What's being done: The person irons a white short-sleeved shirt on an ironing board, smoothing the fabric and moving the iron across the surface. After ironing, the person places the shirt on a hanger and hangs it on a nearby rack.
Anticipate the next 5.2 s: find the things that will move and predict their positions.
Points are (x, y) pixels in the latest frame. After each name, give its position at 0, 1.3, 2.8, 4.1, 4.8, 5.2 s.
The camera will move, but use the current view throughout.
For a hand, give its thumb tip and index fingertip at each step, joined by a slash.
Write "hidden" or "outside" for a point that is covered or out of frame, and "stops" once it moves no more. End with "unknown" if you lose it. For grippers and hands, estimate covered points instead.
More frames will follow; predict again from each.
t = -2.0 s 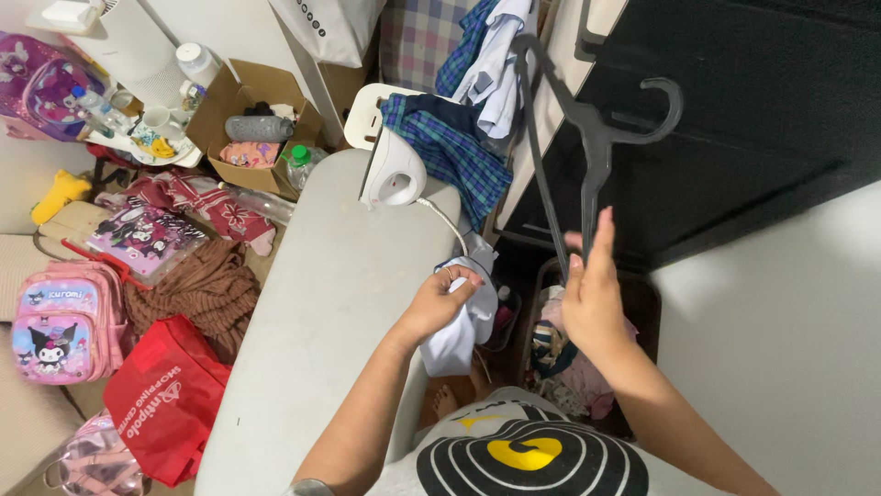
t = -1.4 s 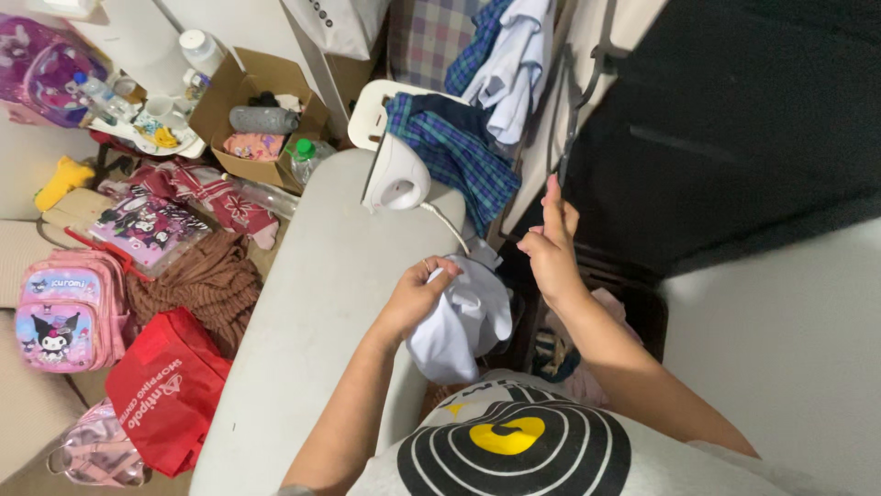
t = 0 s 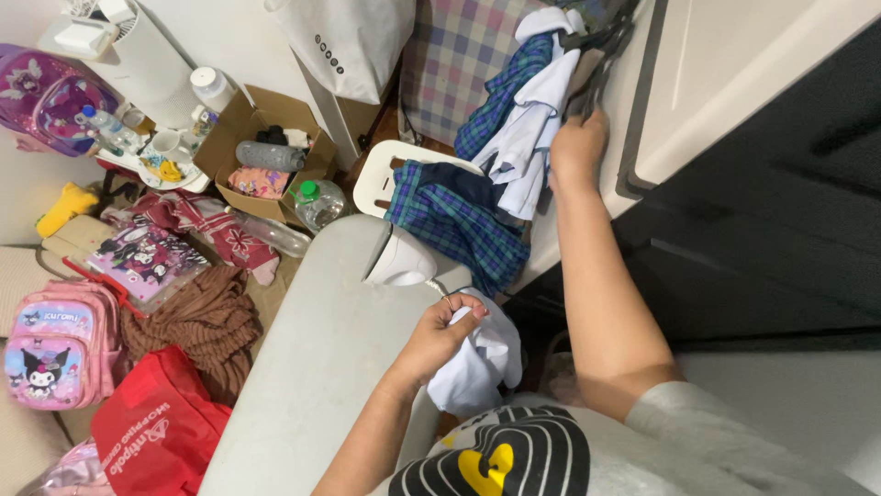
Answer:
white short-sleeved shirt with blue trim: (475, 358) (394, 441) outside outside outside outside
left hand: (483, 315)/(486, 318) (305, 457)/(314, 444) outside outside outside outside
right hand: (578, 116)/(586, 100) (461, 367)/(465, 348) (327, 463)/(337, 456) outside (318, 464)/(299, 429) (285, 495)/(308, 488)

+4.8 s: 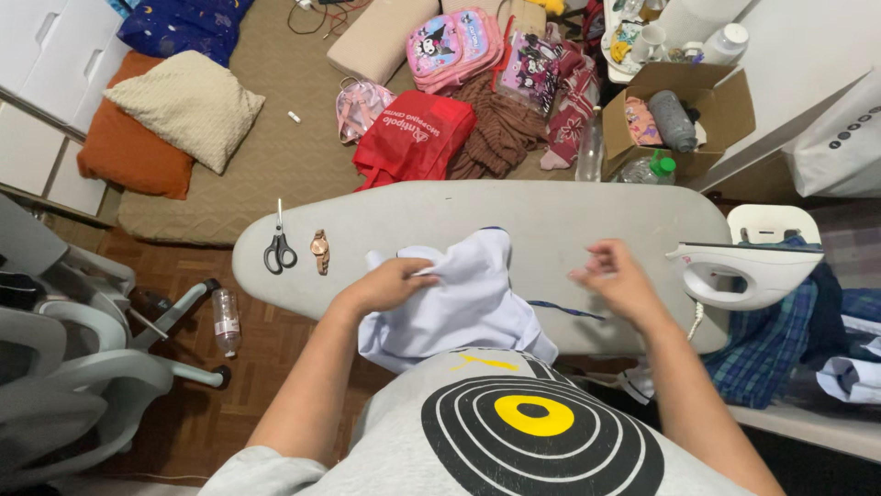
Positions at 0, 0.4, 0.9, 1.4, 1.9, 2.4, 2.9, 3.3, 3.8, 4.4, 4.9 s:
white short-sleeved shirt with blue trim: (457, 300) (503, 313) (517, 263) (529, 243) (540, 264) (517, 259) (515, 250) (510, 252) (518, 248) (517, 253) (513, 257)
left hand: (439, 285)/(438, 274) (458, 308)/(456, 275) (463, 228)/(473, 227) (521, 292)/(532, 271) (469, 260)/(482, 242) (457, 244)/(467, 253) (429, 213)/(442, 217) (438, 203)/(468, 200) (424, 208)/(452, 195) stops
right hand: (574, 278)/(591, 250) (562, 263)/(558, 279) (542, 240)/(537, 228) (502, 225)/(492, 220) (500, 242)/(489, 230) (525, 270)/(500, 250) (616, 203)/(626, 190) (571, 206)/(548, 212) (605, 210)/(613, 202) (610, 223)/(610, 227) (616, 255)/(625, 244)

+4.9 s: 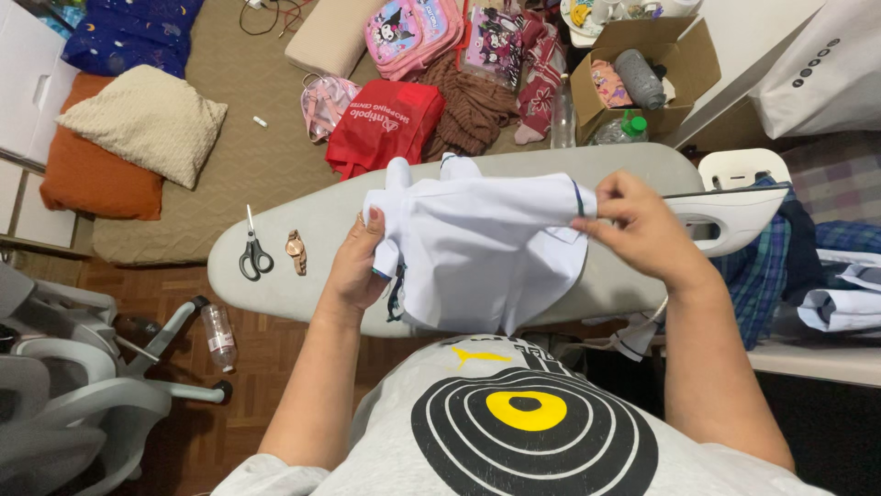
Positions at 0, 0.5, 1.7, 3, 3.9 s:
white short-sleeved shirt with blue trim: (479, 245) (474, 238) (442, 249) (468, 249) (448, 165)
left hand: (374, 207)/(405, 193) (369, 203)/(392, 192) (331, 252)/(367, 222) (381, 222)/(431, 215) (434, 129)/(456, 104)
right hand: (582, 229)/(591, 217) (587, 201)/(587, 213) (569, 213)/(571, 196) (580, 216)/(572, 206) (442, 279)/(423, 279)

